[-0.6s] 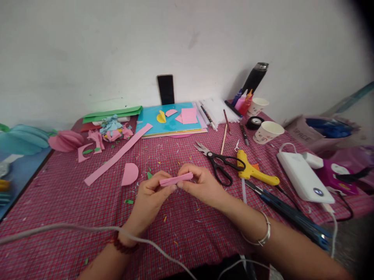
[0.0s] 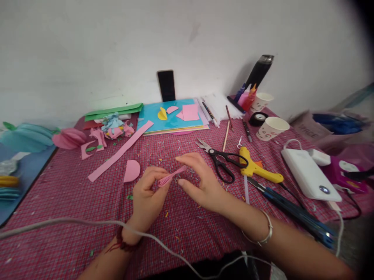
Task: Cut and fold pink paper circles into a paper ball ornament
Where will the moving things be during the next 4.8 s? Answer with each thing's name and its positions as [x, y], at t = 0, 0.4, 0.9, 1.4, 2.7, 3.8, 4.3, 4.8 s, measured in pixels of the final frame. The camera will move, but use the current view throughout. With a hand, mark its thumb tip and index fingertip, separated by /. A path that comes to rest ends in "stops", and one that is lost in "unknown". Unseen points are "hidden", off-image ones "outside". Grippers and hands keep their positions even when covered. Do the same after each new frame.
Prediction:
stack of folded pink paper circles: [172, 176] [165, 174] [164, 178] [162, 175] [167, 180] [165, 179] [165, 177] [166, 176]
left hand: [170, 179]/[171, 182] [168, 178]/[169, 181] [171, 178]/[170, 178] [171, 177]/[170, 173] [169, 179]/[168, 184] [168, 179]/[168, 182] [166, 180]/[165, 184] [165, 180]/[168, 180]
right hand: [181, 180]/[174, 165] [180, 187]/[165, 177] [179, 189]/[166, 187] [179, 190]/[165, 186] [177, 189]/[163, 178] [179, 189]/[165, 183] [183, 180]/[171, 172] [182, 183]/[170, 174]

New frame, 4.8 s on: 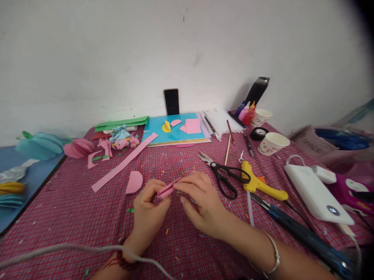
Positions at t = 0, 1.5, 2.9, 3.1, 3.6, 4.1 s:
right hand: [184, 197]/[173, 187] [182, 199]/[168, 190] [182, 201]/[168, 193] [182, 199]/[170, 191] [179, 195]/[172, 196] [181, 193]/[175, 192]

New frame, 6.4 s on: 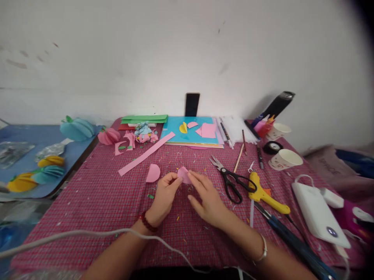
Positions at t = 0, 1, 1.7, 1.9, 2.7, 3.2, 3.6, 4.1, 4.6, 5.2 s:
stack of folded pink paper circles: [183, 175] [187, 173] [175, 182] [183, 190] [185, 179] [186, 185] [185, 189] [190, 209] stops
yellow hot glue gun: [259, 193] [259, 193] [259, 193] [259, 193] [258, 188] [308, 212] [219, 240] [218, 257] [218, 260] [215, 254]
left hand: [183, 178]/[182, 181] [183, 180]/[185, 180] [179, 188]/[176, 186] [183, 194]/[181, 192] [178, 182]/[177, 181] [179, 188]/[177, 192] [178, 195]/[178, 198] [189, 217]/[183, 222] [190, 215]/[180, 225] [191, 213]/[180, 224]
right hand: [193, 195]/[188, 174] [193, 193]/[185, 181] [179, 211]/[172, 192] [185, 228]/[178, 204] [265, 199]/[257, 187] [275, 210]/[270, 198] [211, 243]/[209, 232] [213, 259]/[209, 248] [212, 257]/[210, 251] [208, 248]/[211, 248]

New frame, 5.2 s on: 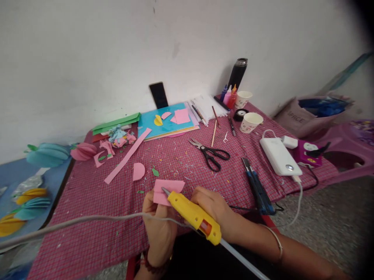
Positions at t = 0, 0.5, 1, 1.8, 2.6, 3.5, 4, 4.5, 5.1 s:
stack of folded pink paper circles: [168, 190] [167, 190] [162, 191] [153, 190] [162, 190] [167, 197] [160, 197] [162, 187] [168, 191]
yellow hot glue gun: [195, 216] [196, 216] [196, 215] [199, 213] [200, 219] [199, 221] [200, 214] [211, 214] [201, 216]
left hand: [167, 193]/[163, 205] [167, 193]/[162, 204] [163, 194]/[160, 198] [156, 194]/[148, 194] [163, 196]/[159, 195] [167, 200]/[162, 204] [165, 202]/[156, 203] [160, 195]/[159, 199] [166, 198]/[163, 203]
right hand: [188, 214]/[192, 213] [188, 215]/[194, 213] [188, 215]/[193, 211] [190, 210]/[194, 209] [189, 222]/[195, 216] [194, 216]/[193, 217] [193, 211]/[195, 212] [196, 213]/[201, 210] [189, 218]/[193, 212]

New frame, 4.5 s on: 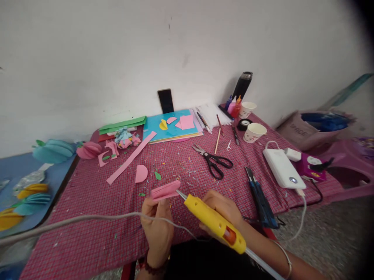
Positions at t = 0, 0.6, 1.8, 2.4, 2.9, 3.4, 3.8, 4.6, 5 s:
stack of folded pink paper circles: [165, 191] [172, 195] [166, 198] [163, 200] [161, 198] [165, 196] [167, 194] [176, 197] [178, 194]
yellow hot glue gun: [214, 222] [204, 223] [206, 219] [209, 218] [210, 214] [210, 213] [209, 219] [213, 212] [207, 220]
left hand: [163, 199]/[162, 203] [169, 202]/[166, 208] [164, 205]/[157, 207] [163, 205]/[154, 203] [162, 204]/[157, 204] [165, 201]/[162, 203] [165, 200]/[162, 202] [174, 203]/[174, 200] [174, 202]/[172, 205]
right hand: [200, 220]/[204, 217] [191, 225]/[195, 219] [193, 223]/[202, 217] [194, 221]/[204, 216] [196, 218]/[207, 214] [196, 219]/[206, 214] [198, 224]/[205, 218] [205, 227]/[209, 220] [196, 225]/[202, 219]

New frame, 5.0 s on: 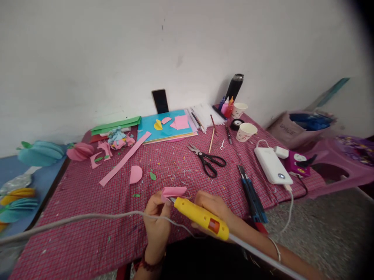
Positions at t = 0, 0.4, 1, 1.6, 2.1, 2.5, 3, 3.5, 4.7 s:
stack of folded pink paper circles: [174, 193] [174, 194] [174, 194] [174, 194] [173, 194] [172, 194] [167, 195] [166, 195] [161, 197]
left hand: [169, 200]/[168, 204] [170, 201]/[169, 205] [170, 200]/[168, 204] [169, 200]/[168, 205] [169, 200]/[166, 205] [171, 199]/[168, 205] [164, 200]/[162, 206] [163, 201]/[161, 206] [161, 202]/[158, 205]
right hand: [191, 222]/[197, 216] [188, 221]/[193, 218] [189, 217]/[193, 216] [189, 212]/[194, 215] [187, 212]/[195, 216] [190, 215]/[193, 215] [189, 214]/[193, 217] [188, 214]/[194, 217] [190, 211]/[199, 215]

